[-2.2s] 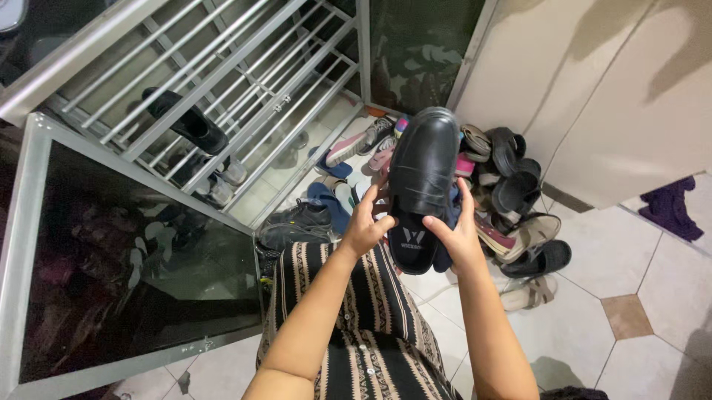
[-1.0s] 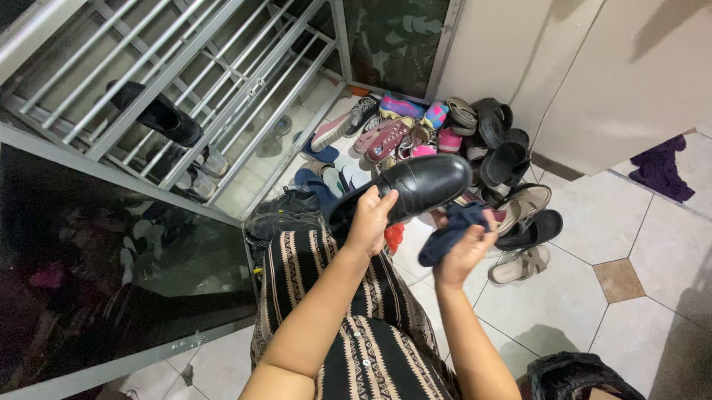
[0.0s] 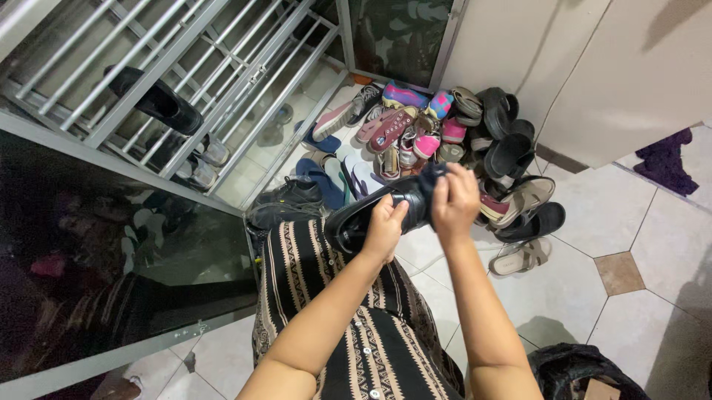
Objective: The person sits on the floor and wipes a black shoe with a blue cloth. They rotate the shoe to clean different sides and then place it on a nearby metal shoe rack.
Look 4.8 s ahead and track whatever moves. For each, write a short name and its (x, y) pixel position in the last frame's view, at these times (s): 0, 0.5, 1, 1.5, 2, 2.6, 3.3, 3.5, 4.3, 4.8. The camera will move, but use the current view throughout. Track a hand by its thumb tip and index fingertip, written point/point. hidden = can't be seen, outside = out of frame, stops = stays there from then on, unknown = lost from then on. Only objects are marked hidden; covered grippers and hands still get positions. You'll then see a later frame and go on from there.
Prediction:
dark blue cloth: (434, 178) (432, 181) (419, 185) (408, 188) (412, 187) (413, 189) (415, 177) (401, 192) (424, 172) (418, 181)
right hand: (441, 176)/(443, 172) (435, 184)/(438, 179) (426, 191)/(425, 182) (421, 199)/(423, 190) (417, 196)/(420, 186) (410, 204)/(418, 190) (415, 177)/(421, 173) (398, 204)/(405, 190) (428, 177)/(436, 168) (419, 192)/(426, 180)

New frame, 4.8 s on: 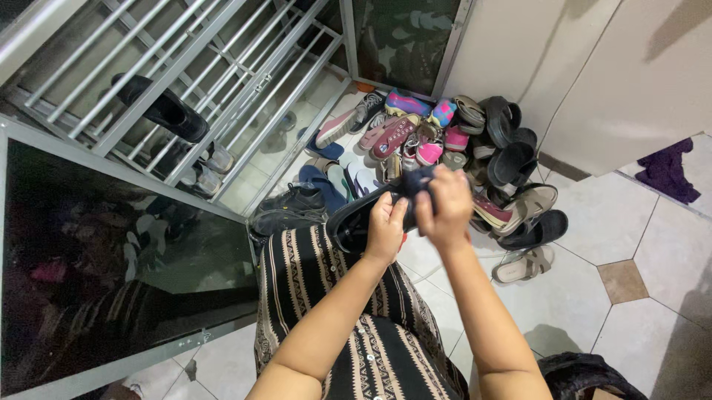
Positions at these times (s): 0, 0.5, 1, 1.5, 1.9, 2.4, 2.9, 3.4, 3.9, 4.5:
dark blue cloth: (419, 183) (411, 190) (404, 194) (399, 194) (403, 190) (405, 197) (397, 195) (405, 192) (414, 179) (434, 172)
left hand: (404, 199)/(409, 194) (401, 197)/(407, 194) (396, 198)/(401, 196) (394, 197)/(399, 193) (393, 197)/(398, 198) (390, 197)/(395, 196) (389, 198)/(397, 193) (393, 200)/(399, 197) (403, 207)/(400, 215) (391, 197)/(395, 194)
right hand: (420, 195)/(427, 183) (416, 200)/(424, 187) (406, 207)/(414, 192) (401, 208)/(409, 193) (404, 201)/(413, 188) (404, 210)/(415, 193) (397, 210)/(407, 190) (407, 204)/(416, 187) (415, 182)/(418, 171) (433, 177)/(443, 166)

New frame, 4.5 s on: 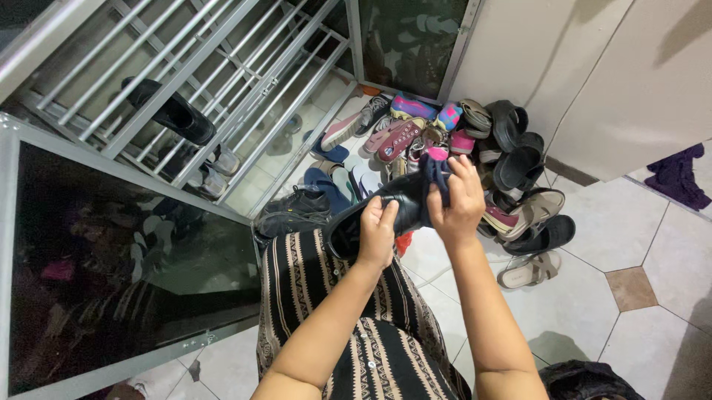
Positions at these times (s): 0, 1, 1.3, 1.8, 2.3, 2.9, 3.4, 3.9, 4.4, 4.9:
black leather loafer: (397, 209) (410, 205) (421, 203) (435, 190) (409, 198) (420, 188) (419, 179) (412, 173) stops
dark blue cloth: (436, 178) (466, 167) (470, 164) (494, 135) (417, 174) (421, 186) (422, 182) (428, 165) (434, 168) (439, 163)
left hand: (394, 202)/(398, 199) (382, 197)/(394, 192) (385, 194)/(394, 193) (406, 203)/(400, 199) (384, 211)/(385, 192) (400, 194)/(397, 188) (399, 184)/(397, 180) (392, 179)/(390, 181) (395, 183)/(391, 180) (397, 186)/(393, 189)
right hand: (435, 183)/(445, 172) (461, 170)/(470, 152) (456, 185)/(479, 146) (481, 144)/(502, 114) (420, 192)/(426, 169) (410, 209)/(424, 183) (422, 199)/(427, 176) (420, 186)/(430, 161) (425, 188)/(441, 157) (427, 179)/(446, 147)

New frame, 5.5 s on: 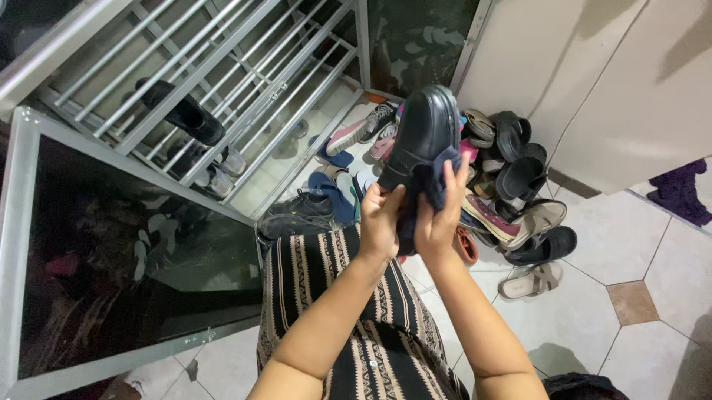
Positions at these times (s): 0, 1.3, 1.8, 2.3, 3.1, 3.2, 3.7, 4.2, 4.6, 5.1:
black leather loafer: (421, 167) (434, 186) (431, 209) (396, 208) (391, 235) (395, 232) (409, 223) (450, 200) (425, 196) (440, 197)
dark blue cloth: (441, 178) (452, 229) (436, 247) (453, 236) (430, 202) (440, 191) (453, 194) (438, 229) (458, 228) (454, 228)
left hand: (400, 189)/(399, 185) (416, 205)/(407, 203) (403, 176)/(412, 180) (399, 186)/(390, 202) (410, 219)/(402, 234) (420, 228)/(400, 238) (435, 247)/(410, 241) (421, 183)/(438, 189) (422, 195)/(426, 200) (413, 193)/(422, 189)
right hand: (428, 199)/(446, 169) (470, 197)/(467, 183) (423, 235)/(462, 226) (459, 218)/(468, 210) (421, 209)/(432, 183) (433, 188)/(444, 163) (448, 179)/(459, 164) (431, 214)/(443, 209) (443, 212)/(457, 204) (437, 230)/(460, 203)

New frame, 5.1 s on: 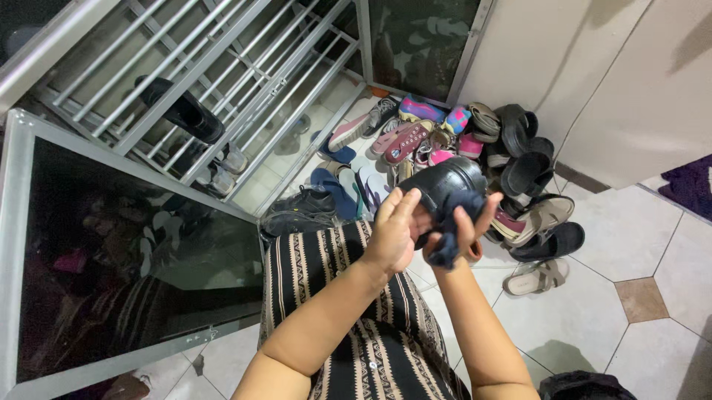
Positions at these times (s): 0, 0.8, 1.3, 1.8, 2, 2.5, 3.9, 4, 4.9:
black leather loafer: (441, 196) (439, 190) (432, 189) (432, 189) (433, 190) (438, 196) (423, 191) (423, 194) (430, 197)
dark blue cloth: (454, 228) (451, 224) (445, 230) (442, 223) (447, 218) (451, 219) (428, 240) (436, 231) (431, 247)
left hand: (413, 192)/(422, 187) (404, 193)/(414, 185) (400, 191)/(410, 185) (400, 192)/(410, 185) (403, 191)/(412, 185) (406, 197)/(415, 191) (391, 192)/(404, 186) (393, 194)/(406, 187) (398, 196)/(407, 192)
right hand: (437, 229)/(461, 202) (432, 230)/(460, 204) (434, 228)/(459, 203) (424, 233)/(451, 207) (426, 235)/(456, 202) (430, 235)/(461, 204) (415, 228)/(442, 209) (417, 236)/(445, 208) (418, 232)/(445, 217)

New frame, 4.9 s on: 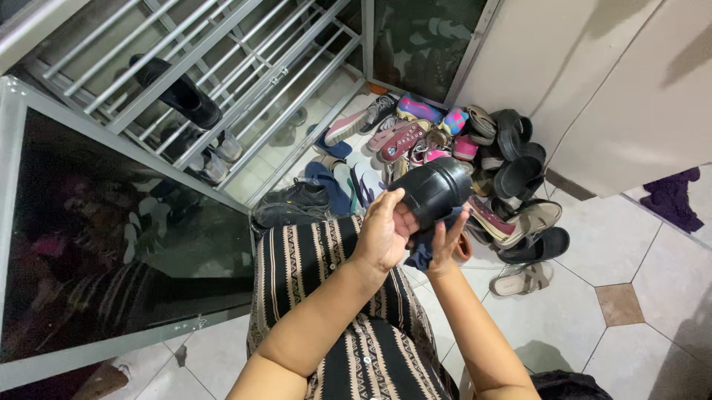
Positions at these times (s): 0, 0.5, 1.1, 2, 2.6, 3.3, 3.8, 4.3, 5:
black leather loafer: (429, 194) (430, 194) (385, 204) (390, 235) (389, 233) (386, 244) (387, 247) (386, 248) (390, 235)
dark blue cloth: (428, 244) (427, 246) (482, 211) (419, 216) (417, 228) (423, 227) (425, 230) (421, 229) (436, 207)
left hand: (398, 193)/(407, 189) (400, 191)/(410, 187) (400, 201)/(399, 202) (390, 207)/(374, 228) (384, 219)/(369, 234) (384, 234)/(372, 242) (387, 237)/(369, 245) (392, 235)/(373, 243) (382, 231)/(363, 240)
right hand: (416, 229)/(444, 215) (419, 229)/(444, 214) (518, 188)/(485, 180) (412, 212)/(414, 198) (409, 233)/(413, 220) (420, 225)/(423, 215) (421, 226)/(425, 220) (419, 228)/(423, 221) (433, 198)/(438, 195)

